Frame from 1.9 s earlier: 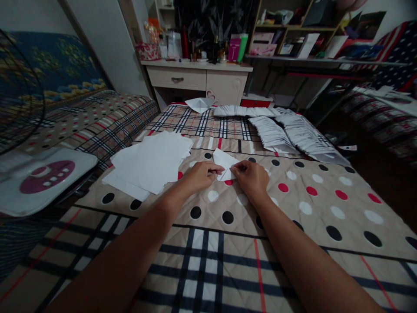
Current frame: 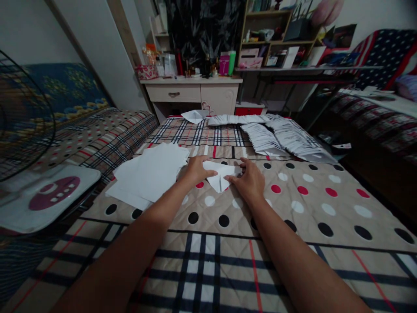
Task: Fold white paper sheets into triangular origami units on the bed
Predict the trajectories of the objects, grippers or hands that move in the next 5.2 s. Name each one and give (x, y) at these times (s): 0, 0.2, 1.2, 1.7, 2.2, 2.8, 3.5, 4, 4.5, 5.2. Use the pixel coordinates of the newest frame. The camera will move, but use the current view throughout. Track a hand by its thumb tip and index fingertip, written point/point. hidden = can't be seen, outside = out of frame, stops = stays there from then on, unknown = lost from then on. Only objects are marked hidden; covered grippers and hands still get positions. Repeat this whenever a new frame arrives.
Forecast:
left hand: (216, 173)/(212, 163) (214, 179)/(211, 159) (218, 194)/(220, 170) (218, 196)/(213, 188) (218, 194)/(217, 192) (218, 191)/(215, 188) (218, 191)/(215, 188) (217, 189)/(215, 186) (213, 180)/(216, 176) (214, 178)/(213, 174)
right hand: (227, 174)/(241, 159) (227, 175)/(240, 161) (227, 184)/(226, 165) (229, 192)/(228, 188) (225, 197)/(222, 184) (222, 191)/(224, 191) unknown

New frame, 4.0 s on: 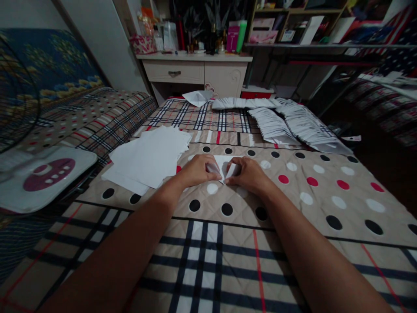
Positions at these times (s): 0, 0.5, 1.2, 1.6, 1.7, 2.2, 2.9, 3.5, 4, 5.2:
left hand: (221, 177)/(218, 174) (216, 168)/(219, 164) (218, 166)/(216, 162) (219, 166)/(218, 164) (219, 166)/(219, 164) (219, 164)/(220, 164) (221, 165)/(225, 166) stops
right hand: (226, 181)/(229, 174) (232, 168)/(233, 168) (227, 165)/(228, 164) (227, 166)/(229, 163) (227, 166)/(229, 164) (226, 165)/(229, 164) (230, 166)/(228, 166) (231, 184)/(221, 179) (232, 192)/(222, 187) (223, 188)/(226, 173)

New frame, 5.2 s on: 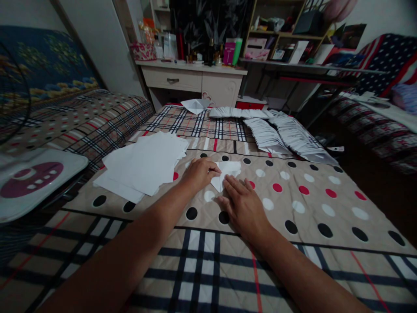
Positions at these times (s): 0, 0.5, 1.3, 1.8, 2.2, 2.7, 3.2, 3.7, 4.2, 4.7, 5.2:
folded white paper: (225, 172) (224, 173) (219, 172) (219, 172) (220, 173) (220, 178) (220, 178) (219, 174) (222, 167) (219, 155) (224, 167)
left hand: (219, 173)/(221, 174) (218, 174)/(220, 174) (212, 169)/(210, 161) (217, 174)/(215, 160) (220, 177)/(218, 160) (222, 177)/(216, 170) (221, 176)/(216, 173) (219, 176)/(209, 150) (216, 164)/(201, 144) (207, 152)/(208, 161) (212, 155)/(208, 169)
right hand: (220, 196)/(222, 181) (226, 176)/(234, 159) (230, 170)/(229, 158) (229, 170)/(228, 160) (232, 169)/(230, 163) (234, 173)/(229, 172) (234, 174)/(228, 172) (226, 173)/(229, 162) (233, 165)/(236, 161) (222, 167)/(228, 173) (237, 159)/(231, 166)

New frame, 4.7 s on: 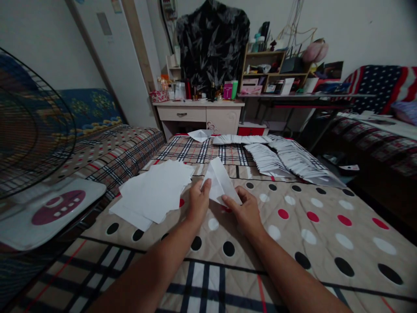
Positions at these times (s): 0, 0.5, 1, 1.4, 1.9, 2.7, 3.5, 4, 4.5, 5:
folded white paper: (220, 182) (226, 193) (226, 194) (226, 194) (226, 196) (219, 188) (225, 194) (224, 205) stops
left hand: (210, 179)/(211, 187) (214, 182)/(211, 195) (214, 181)/(213, 194) (215, 181)/(214, 195) (217, 184)/(213, 197) (208, 179)/(208, 192) (230, 212)/(214, 170) (220, 206)/(221, 190) (218, 199)/(220, 200) (223, 205)/(220, 207)
right hand: (223, 194)/(230, 199) (236, 186)/(232, 192) (236, 186)/(231, 192) (236, 189)/(235, 195) (235, 195)/(237, 185) (233, 190)/(228, 192) (235, 204)/(235, 199) (234, 206)/(232, 198) (236, 204)/(232, 205) (233, 207)/(234, 205)

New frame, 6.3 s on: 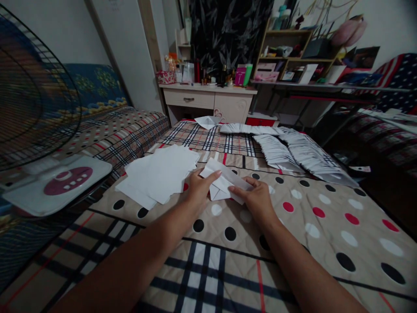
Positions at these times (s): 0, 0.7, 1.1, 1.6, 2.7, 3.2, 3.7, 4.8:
folded white paper: (223, 180) (235, 183) (237, 175) (230, 186) (231, 181) (231, 180) (230, 180) (229, 170)
left hand: (223, 172)/(216, 170) (223, 175)/(214, 174) (217, 171)/(218, 171) (213, 182)/(217, 188) (222, 179)/(219, 179) (222, 178)/(219, 178) (221, 182)/(216, 179) (218, 167)/(213, 167)
right hand: (229, 186)/(235, 185) (248, 179)/(252, 180) (254, 176)/(255, 178) (251, 192)/(241, 192) (244, 184)/(248, 186) (243, 183)/(248, 184) (243, 184)/(248, 185) (238, 178)/(242, 177)

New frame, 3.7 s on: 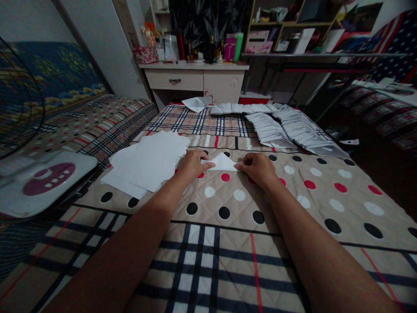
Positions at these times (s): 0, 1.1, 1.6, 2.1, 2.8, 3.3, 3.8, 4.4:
folded white paper: (223, 163) (220, 151) (216, 150) (210, 154) (212, 153) (216, 150) (218, 160) (206, 174)
left hand: (214, 165)/(209, 163) (208, 149)/(203, 150) (221, 155)/(217, 158) (192, 139)/(192, 150) (203, 144)/(198, 155) (217, 156)/(212, 142) (222, 162)/(218, 157) (204, 143)/(200, 162)
right hand: (236, 165)/(242, 165) (230, 158)/(234, 157) (223, 161)/(228, 164) (216, 168)/(223, 170) (218, 167)/(225, 169) (224, 167)/(229, 172) (227, 157)/(214, 164) (209, 179)/(216, 185)

